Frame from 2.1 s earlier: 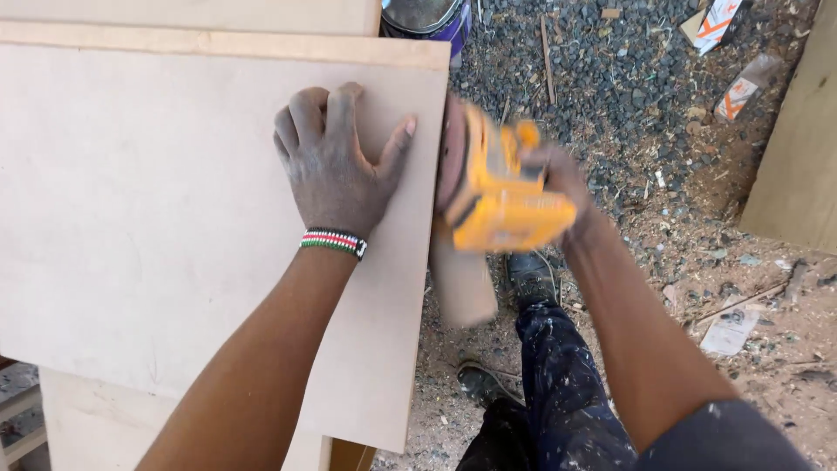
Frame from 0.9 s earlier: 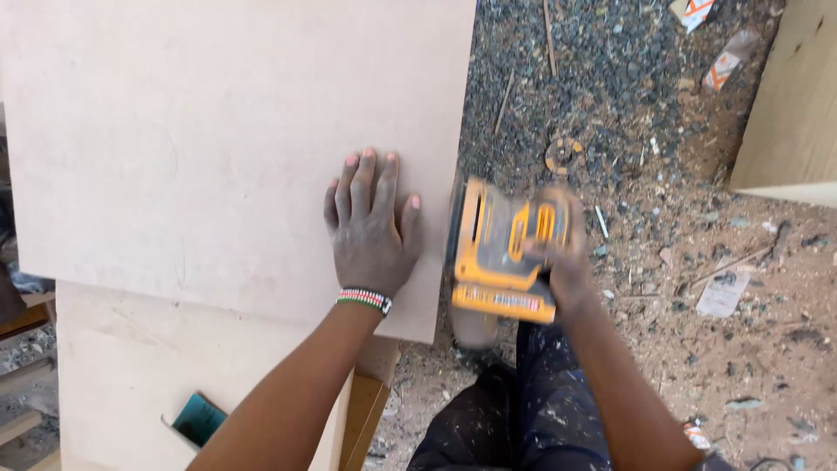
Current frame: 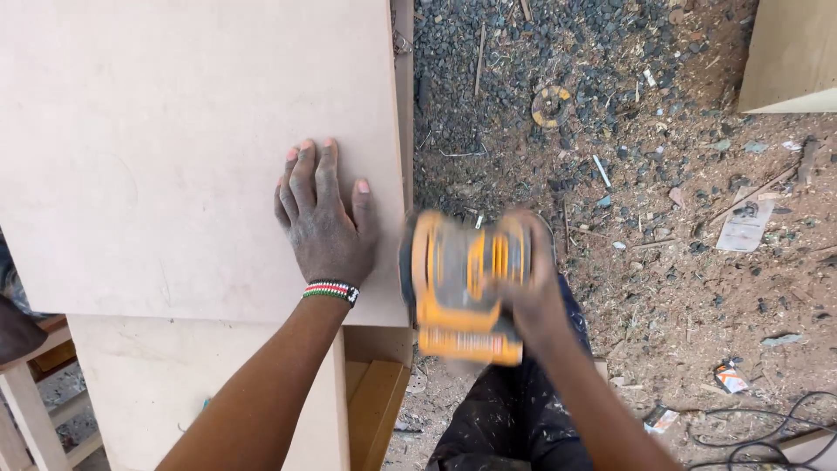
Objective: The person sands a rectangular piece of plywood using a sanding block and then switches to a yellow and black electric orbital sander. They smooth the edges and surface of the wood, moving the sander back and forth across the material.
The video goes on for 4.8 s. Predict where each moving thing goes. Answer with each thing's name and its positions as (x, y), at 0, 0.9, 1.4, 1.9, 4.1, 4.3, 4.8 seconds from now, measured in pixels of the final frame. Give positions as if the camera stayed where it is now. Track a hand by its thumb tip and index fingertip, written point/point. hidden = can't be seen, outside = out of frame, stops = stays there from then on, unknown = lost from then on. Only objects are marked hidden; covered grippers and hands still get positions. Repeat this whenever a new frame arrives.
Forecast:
yellow and black orbital sander: (468, 284) (470, 234) (460, 212) (436, 92) (667, 277) (667, 279) (600, 260)
rectangular plywood panel: (190, 150) (190, 150) (190, 150) (190, 150) (231, 239) (236, 260) (256, 264)
left hand: (362, 181)/(331, 143) (373, 192)/(332, 152) (365, 196)/(331, 160) (344, 196)/(332, 156) (469, 117)/(460, 107) (432, 49)/outside (396, 220)/(378, 144)
right hand: (466, 289)/(499, 219) (474, 198)/(461, 199) (478, 200)/(472, 174) (441, 88)/outside (684, 319)/(802, 250) (682, 309)/(799, 243) (614, 283)/(684, 192)

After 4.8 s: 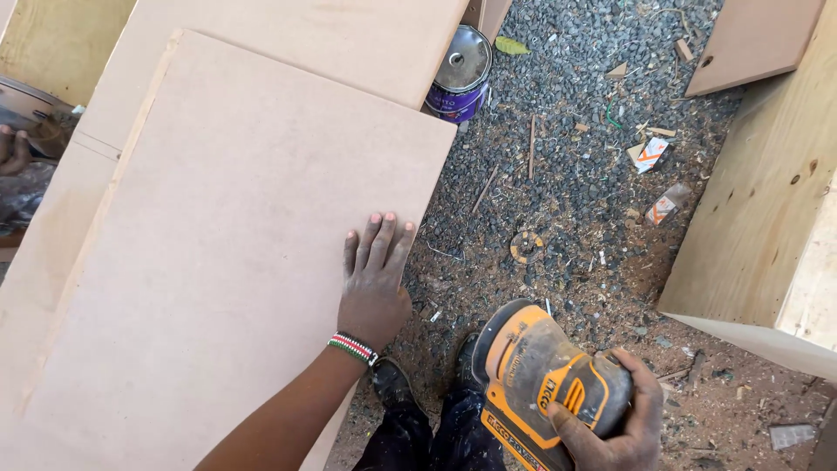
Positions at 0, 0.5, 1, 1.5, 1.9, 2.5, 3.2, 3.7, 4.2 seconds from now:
yellow and black orbital sander: (547, 386) (488, 379) (468, 384) (502, 419) (460, 390) (449, 329) (468, 281) (445, 312) (480, 324)
left hand: (393, 290)/(409, 227) (432, 338)/(462, 312) (437, 305)/(405, 234) (394, 321)/(401, 269) (383, 224)/(362, 182) (388, 215)/(368, 163) (393, 218)/(372, 167) (381, 208)/(374, 166) (391, 212)/(376, 165)
right hand: (553, 409)/(618, 355) (498, 393)/(573, 342) (469, 403)/(552, 358) (520, 460)/(570, 387) (488, 397)/(506, 356) (474, 333)/(496, 311) (484, 280)/(518, 251) (445, 333)/(507, 280) (488, 339)/(548, 301)

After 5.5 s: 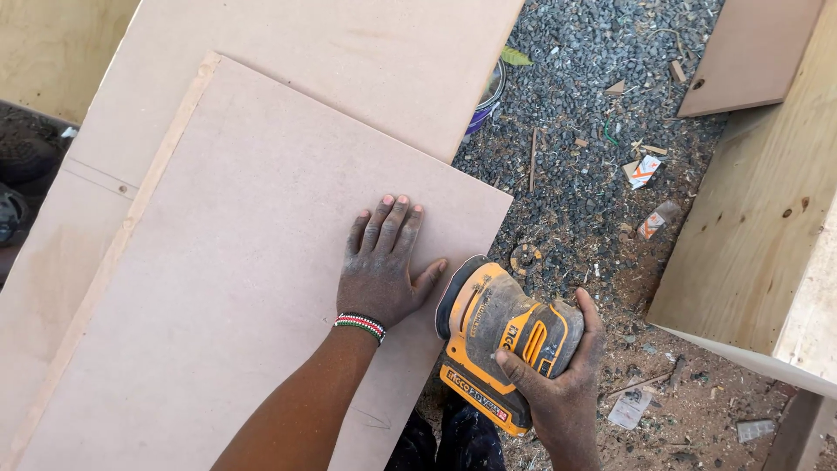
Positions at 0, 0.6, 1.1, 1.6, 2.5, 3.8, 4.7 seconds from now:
yellow and black orbital sander: (504, 340) (496, 338) (501, 328) (496, 328) (532, 382) (522, 391) (535, 392)
left hand: (442, 261)/(418, 208) (441, 259)/(418, 209) (439, 258)/(418, 208) (430, 255)/(418, 209) (489, 231)/(491, 192) (503, 193)/(483, 195) (483, 223)/(510, 171)
right hand: (502, 354)/(578, 293) (496, 359)/(575, 289) (505, 354)/(569, 286) (504, 357)/(565, 289) (531, 405)/(600, 357) (523, 421)/(588, 372) (536, 418)/(600, 369)

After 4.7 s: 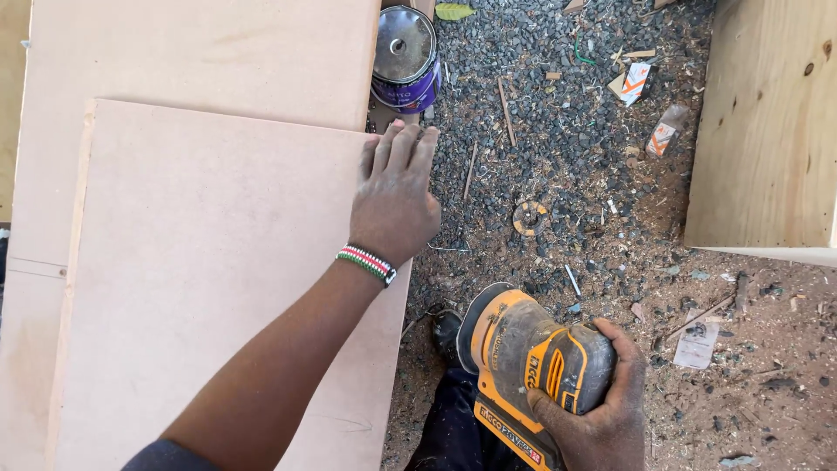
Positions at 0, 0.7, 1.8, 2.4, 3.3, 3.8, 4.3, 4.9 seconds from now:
yellow and black orbital sander: (530, 366) (538, 368) (496, 364) (489, 362) (478, 357) (509, 361) (506, 369) (527, 375)
left hand: (423, 197)/(431, 131) (419, 284)/(413, 223) (418, 251)/(382, 195) (421, 254)/(374, 197) (415, 276)/(372, 219) (433, 201)/(411, 151) (429, 180)/(422, 148) (423, 218)/(426, 157)
right hand: (536, 397)/(599, 322) (545, 387)/(612, 320) (513, 375)/(559, 316) (507, 377)/(560, 311) (492, 374)/(547, 309) (518, 378)/(579, 315) (518, 387)/(580, 320) (535, 393)/(596, 332)

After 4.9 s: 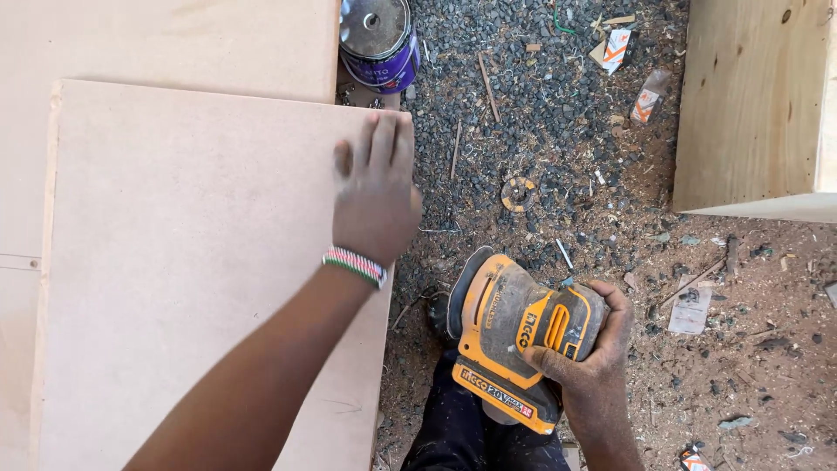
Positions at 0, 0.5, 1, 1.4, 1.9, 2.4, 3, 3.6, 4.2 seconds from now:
yellow and black orbital sander: (519, 336) (513, 338) (510, 343) (527, 338) (520, 364) (532, 356) (526, 359) (495, 359) (515, 342)
left hand: (405, 185)/(405, 120) (406, 213)/(383, 169) (407, 209)/(395, 153) (407, 251)/(390, 206) (403, 285)/(389, 240) (406, 236)/(396, 183) (407, 247)/(406, 197) (398, 280)/(339, 229) (409, 222)/(368, 176)
right hand: (528, 352)/(588, 288) (522, 354)/(581, 288) (519, 358)/(575, 293) (537, 353)/(594, 288) (530, 381)/(579, 306) (547, 366)/(593, 291) (544, 373)/(582, 289) (513, 372)/(547, 287) (529, 356)/(570, 276)

